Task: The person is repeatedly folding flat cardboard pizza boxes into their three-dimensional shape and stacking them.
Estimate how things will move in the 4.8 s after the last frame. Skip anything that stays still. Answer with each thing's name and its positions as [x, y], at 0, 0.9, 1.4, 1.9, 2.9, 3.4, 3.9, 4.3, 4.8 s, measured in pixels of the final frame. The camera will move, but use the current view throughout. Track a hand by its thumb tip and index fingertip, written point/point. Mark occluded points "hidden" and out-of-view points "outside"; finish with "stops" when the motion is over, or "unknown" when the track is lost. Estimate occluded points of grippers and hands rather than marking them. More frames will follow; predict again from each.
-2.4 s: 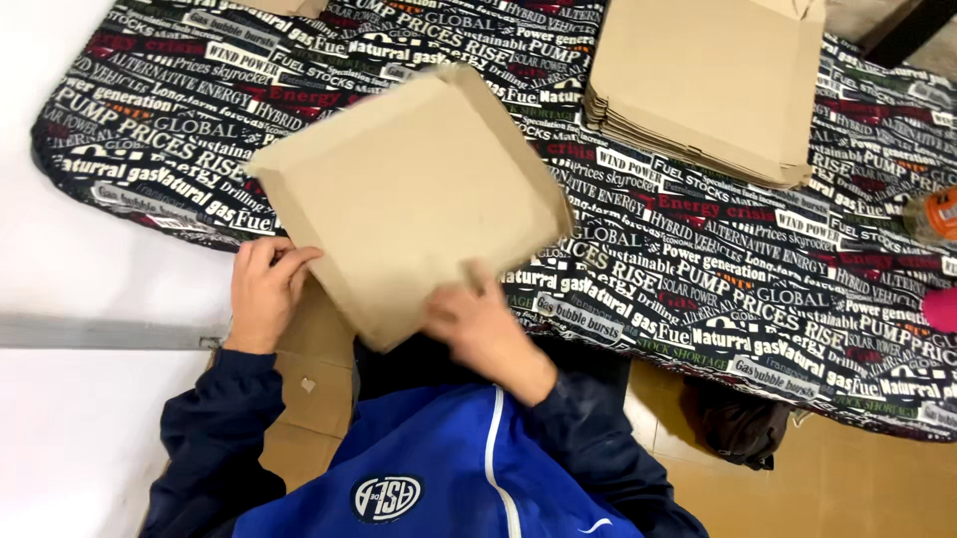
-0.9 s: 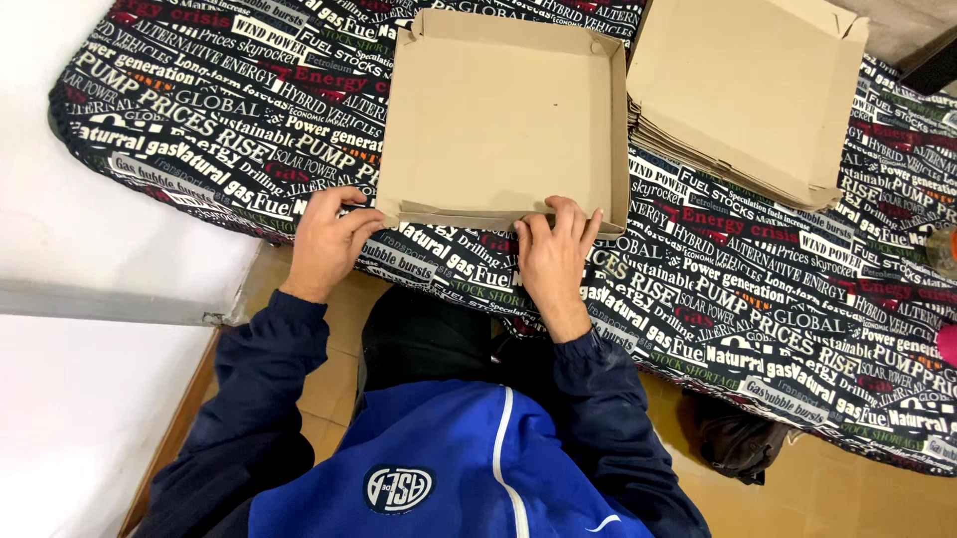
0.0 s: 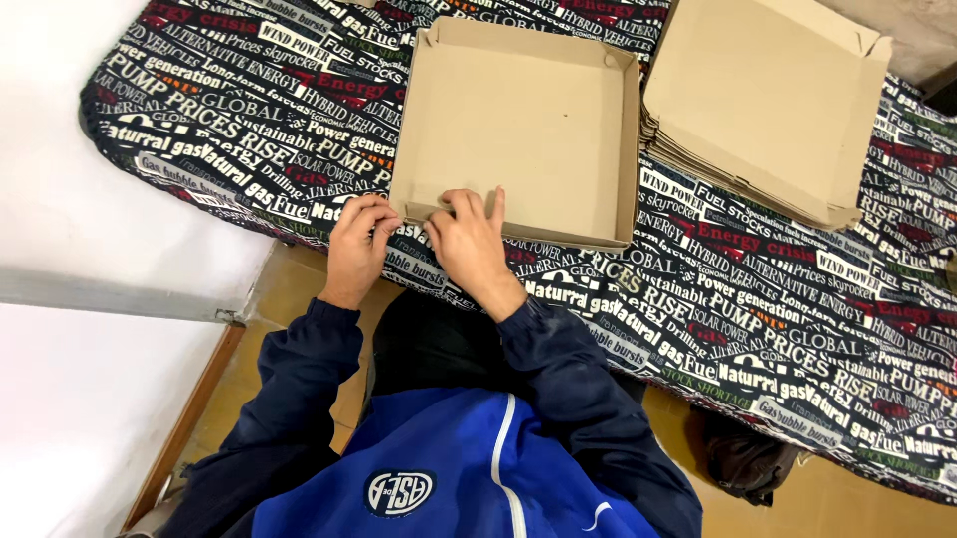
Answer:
cardboard pizza box lid: [516, 131] [532, 126] [503, 139] [447, 139] [494, 128] stops
cardboard pizza box base: [516, 134] [532, 127] [503, 141] [447, 142] [492, 131] [487, 129] stops
left hand: [398, 215]/[395, 214] [427, 230]/[434, 218] [352, 205]/[352, 172] [375, 215]/[371, 200] [363, 213]/[365, 214] [362, 216]/[365, 217] [376, 209]/[377, 211] [375, 213]/[376, 213] [390, 212]/[392, 209]
right hand: [427, 227]/[439, 226] [461, 227]/[462, 227] [445, 242]/[432, 241] [491, 267]/[475, 251] [497, 227]/[502, 214] [497, 225]/[501, 211] [473, 232]/[466, 222] [416, 226]/[419, 218] [417, 218]/[419, 216]

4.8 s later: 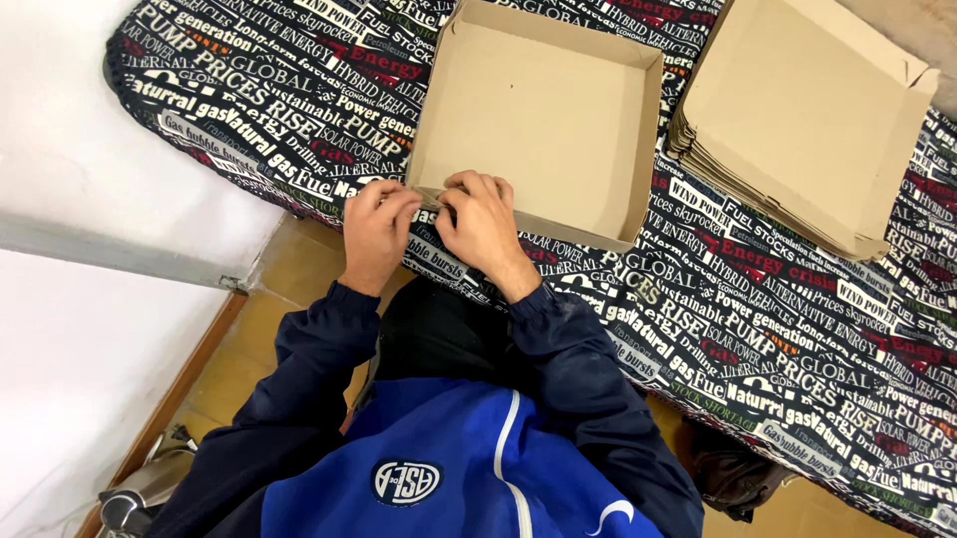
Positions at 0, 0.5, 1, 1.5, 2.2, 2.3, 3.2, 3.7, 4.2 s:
cardboard pizza box lid: [535, 120] [537, 118] [540, 117] [546, 116] [541, 57] [594, 77] [547, 179] [545, 172] [544, 171]
cardboard pizza box base: [535, 123] [537, 121] [540, 120] [546, 119] [557, 54] stops
left hand: [416, 201]/[418, 198] [399, 190]/[402, 180] [416, 197]/[414, 182] [419, 200]/[418, 182] [417, 204]/[416, 183] [418, 205]/[417, 184] [387, 228]/[392, 204] [406, 253]/[399, 240] [422, 255]/[392, 231]
right hand: [442, 209]/[443, 207] [446, 208]/[443, 207] [434, 195]/[416, 167] [442, 186]/[429, 182] [524, 87]/[520, 82] [597, 66]/[609, 62] [656, 301]/[667, 306] [644, 299]/[648, 302] [646, 295]/[649, 297]

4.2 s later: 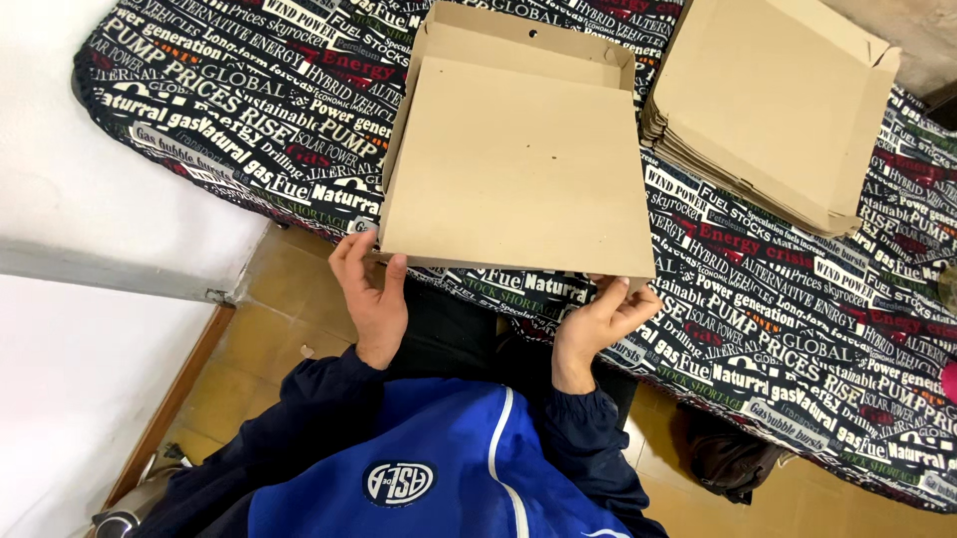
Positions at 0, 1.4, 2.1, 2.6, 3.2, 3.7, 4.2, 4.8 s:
cardboard pizza box lid: [520, 167] [535, 151] [567, 139] [568, 136] [583, 136] [581, 134] [585, 134] [559, 135]
left hand: [404, 256]/[373, 233] [441, 242]/[422, 223] [541, 250]/[531, 250] [510, 236]/[491, 201] [540, 249]/[535, 260] [575, 247]/[558, 247] [576, 248]/[578, 229] [555, 271]/[512, 200]

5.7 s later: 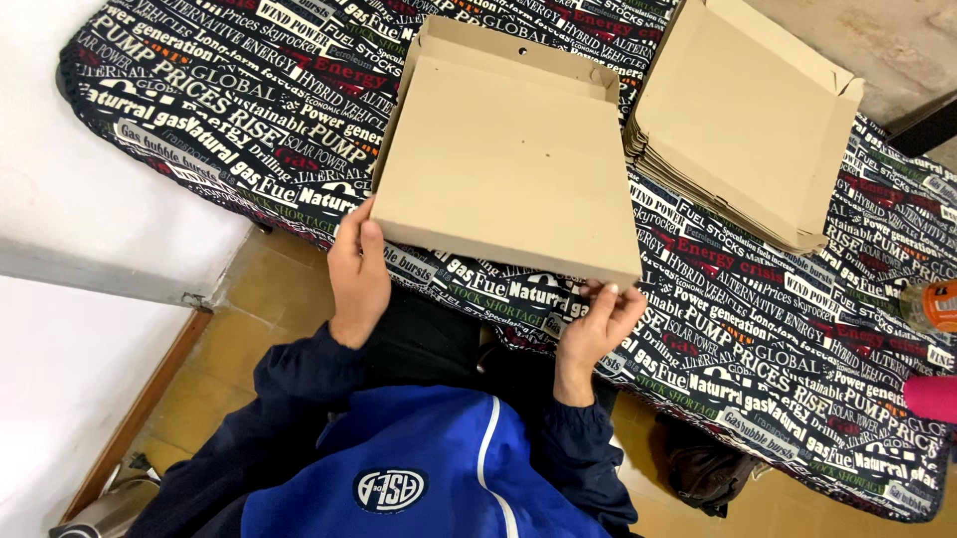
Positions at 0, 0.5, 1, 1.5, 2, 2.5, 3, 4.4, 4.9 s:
cardboard pizza box lid: [511, 167] [501, 122] [500, 121] [517, 137] outside outside outside hidden hidden
cardboard pizza box base: [511, 63] [511, 63] [511, 63] [517, 148] outside outside outside hidden hidden
left hand: [365, 222]/[373, 198] [381, 175]/[375, 154] [394, 193]/[395, 173] [416, 217]/[402, 182] [402, 72]/[365, 55] outside outside unknown
right hand: [617, 287]/[620, 284] [601, 242]/[599, 240] [584, 241]/[586, 218] [607, 260]/[658, 224] [579, 294]/[602, 267] [575, 304]/[587, 287] [575, 304]/[585, 292] [581, 301]/[585, 292] [583, 300]/[586, 291]

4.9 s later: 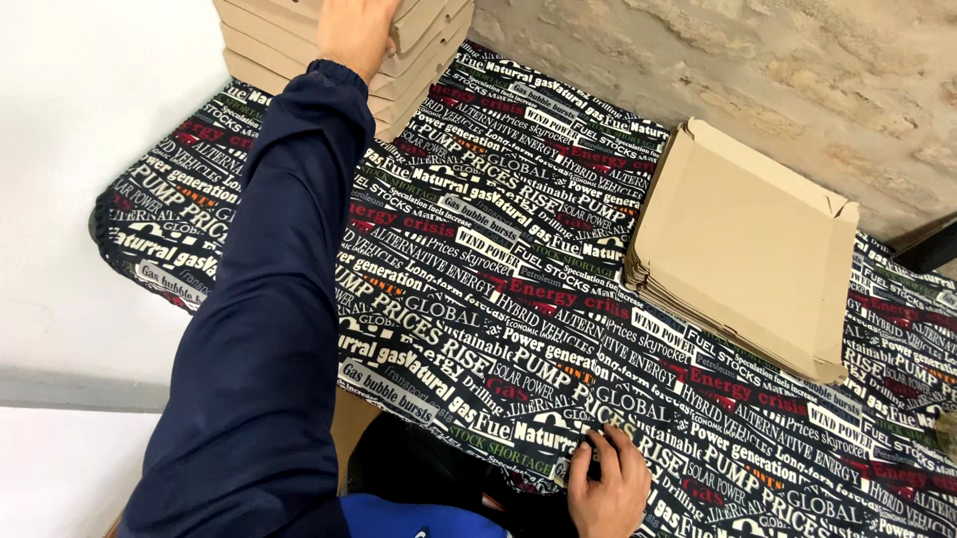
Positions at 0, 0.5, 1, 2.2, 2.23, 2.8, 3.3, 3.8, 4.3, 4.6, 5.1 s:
pair of flat cardboard pizza box blanks: [743, 247] [743, 247] [743, 247] [698, 261] [687, 264] [595, 288] [619, 337] [621, 338] [627, 340] [620, 339] [621, 333]
right hand: [588, 443]/[590, 432] [589, 441]/[593, 431] [590, 440]/[595, 431] [614, 442]/[637, 431] [619, 441]/[647, 430] [589, 398]/[591, 390] [606, 443]/[610, 445] [606, 438]/[607, 440] [603, 441]/[608, 438] [611, 452]/[603, 453] [577, 455]/[589, 447]

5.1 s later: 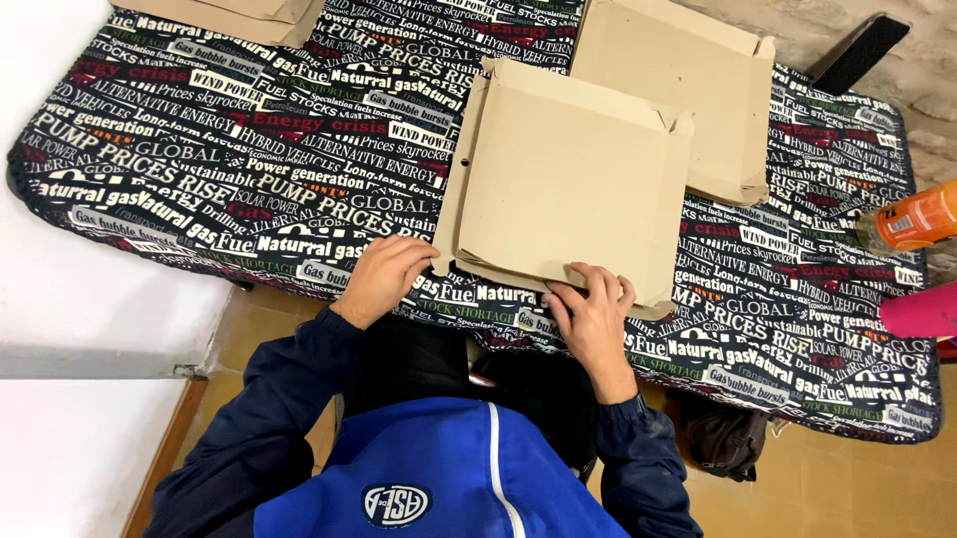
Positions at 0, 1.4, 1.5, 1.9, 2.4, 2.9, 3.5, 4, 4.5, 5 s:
pair of flat cardboard pizza box blanks: [568, 185] [548, 189] [514, 191] [386, 188] [427, 157] [440, 112] stops
left hand: [429, 260]/[438, 254] [388, 224]/[396, 202] [356, 221]/[371, 196] [289, 253]/[303, 248] [419, 260]/[413, 253] [375, 237]/[380, 225] [361, 224]/[360, 222] [367, 217]/[366, 215] stops
right hand: [543, 298]/[553, 290] [510, 284]/[509, 283] [486, 291]/[484, 291] [464, 265]/[463, 263] [460, 267]/[460, 256] [521, 186]/[520, 180] [458, 214]/[453, 199] [454, 215]/[459, 205] [417, 230]/[401, 210] [436, 227]/[417, 206]

